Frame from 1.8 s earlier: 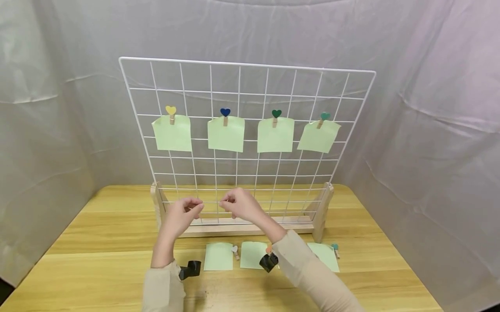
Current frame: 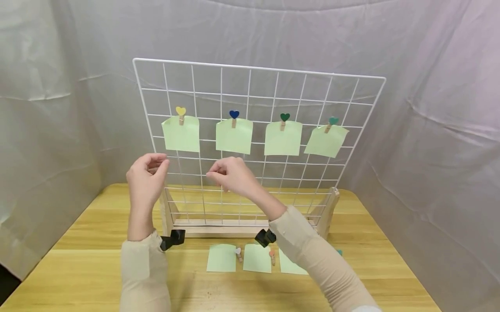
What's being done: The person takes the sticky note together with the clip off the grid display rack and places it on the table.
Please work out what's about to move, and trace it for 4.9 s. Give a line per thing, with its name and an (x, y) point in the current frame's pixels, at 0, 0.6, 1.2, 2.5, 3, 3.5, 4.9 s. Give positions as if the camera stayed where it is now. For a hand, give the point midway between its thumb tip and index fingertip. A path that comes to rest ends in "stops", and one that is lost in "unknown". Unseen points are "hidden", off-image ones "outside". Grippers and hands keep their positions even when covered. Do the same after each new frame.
left hand: (168, 158) (166, 146) (169, 145) stops
right hand: (210, 176) (204, 170) (190, 146) (183, 109) (183, 110) (183, 112) (184, 114)

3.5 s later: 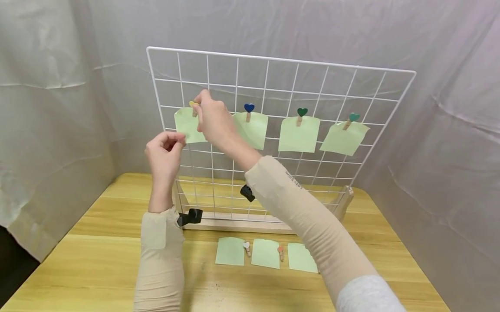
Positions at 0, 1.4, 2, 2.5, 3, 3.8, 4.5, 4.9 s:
light green sticky note: (189, 127) (189, 127) (190, 128) (193, 131) (197, 141) (203, 157) (207, 169) (208, 177)
yellow heart wooden clip: (194, 107) (194, 108) (198, 108) (203, 113) (212, 122) (230, 142) (235, 164) (235, 173)
left hand: (185, 136) (184, 137) (182, 139) (182, 141) (184, 150) (191, 166) (195, 178) (196, 185)
right hand: (196, 105) (197, 107) (201, 105) (207, 109) (217, 118) (234, 140) (238, 160) (239, 169)

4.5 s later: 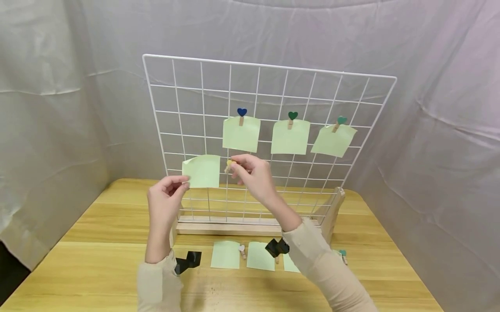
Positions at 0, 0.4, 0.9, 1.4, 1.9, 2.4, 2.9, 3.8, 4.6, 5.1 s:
light green sticky note: (202, 172) (204, 180) (206, 185) (207, 192) (203, 199) (203, 209) (199, 221) (196, 237) (194, 248) (192, 250)
yellow heart wooden clip: (229, 166) (230, 175) (230, 182) (229, 193) (225, 201) (223, 209) (219, 216) (212, 229) (209, 247) (208, 252)
left hand: (190, 180) (191, 187) (190, 193) (189, 200) (187, 208) (186, 217) (183, 227) (179, 242) (177, 253) (175, 258)
right hand: (232, 162) (233, 171) (232, 181) (231, 190) (228, 198) (226, 207) (223, 213) (215, 224) (212, 242) (210, 247)

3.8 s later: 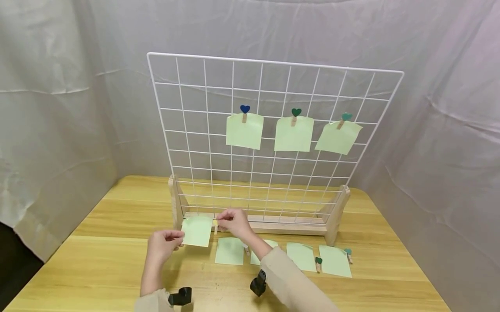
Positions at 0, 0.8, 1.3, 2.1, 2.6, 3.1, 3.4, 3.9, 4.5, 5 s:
light green sticky note: (197, 231) (195, 243) (193, 244) stops
yellow heart wooden clip: (216, 225) (213, 243) (211, 248) stops
left hand: (183, 238) (182, 249) (180, 253) (178, 254) (187, 237) (201, 219) (207, 209) (218, 190) (222, 169) (226, 159)
right hand: (219, 221) (216, 239) (215, 244) (217, 243) (225, 229) (226, 215) (226, 207) (230, 186) (232, 166) (239, 152)

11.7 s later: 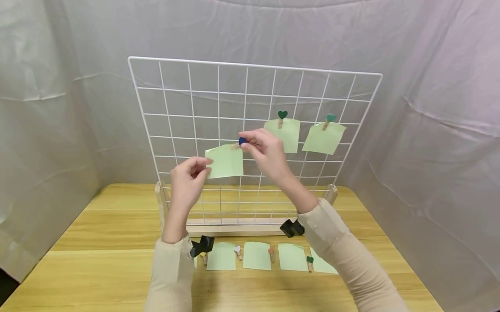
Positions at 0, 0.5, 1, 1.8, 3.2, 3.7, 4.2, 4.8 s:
light green sticky note: (224, 161) (222, 170) (221, 180) (214, 195) (188, 215) (177, 217) (168, 222) (155, 228)
blue heart wooden clip: (241, 143) (242, 153) (244, 165) (237, 187) (213, 221) (199, 234) (190, 240) (177, 246)
left hand: (212, 166) (210, 175) (211, 185) (202, 200) (178, 222) (167, 226) (157, 231) (144, 237)
right hand: (242, 141) (243, 151) (245, 164) (240, 187) (215, 220) (203, 231) (193, 238) (179, 244)

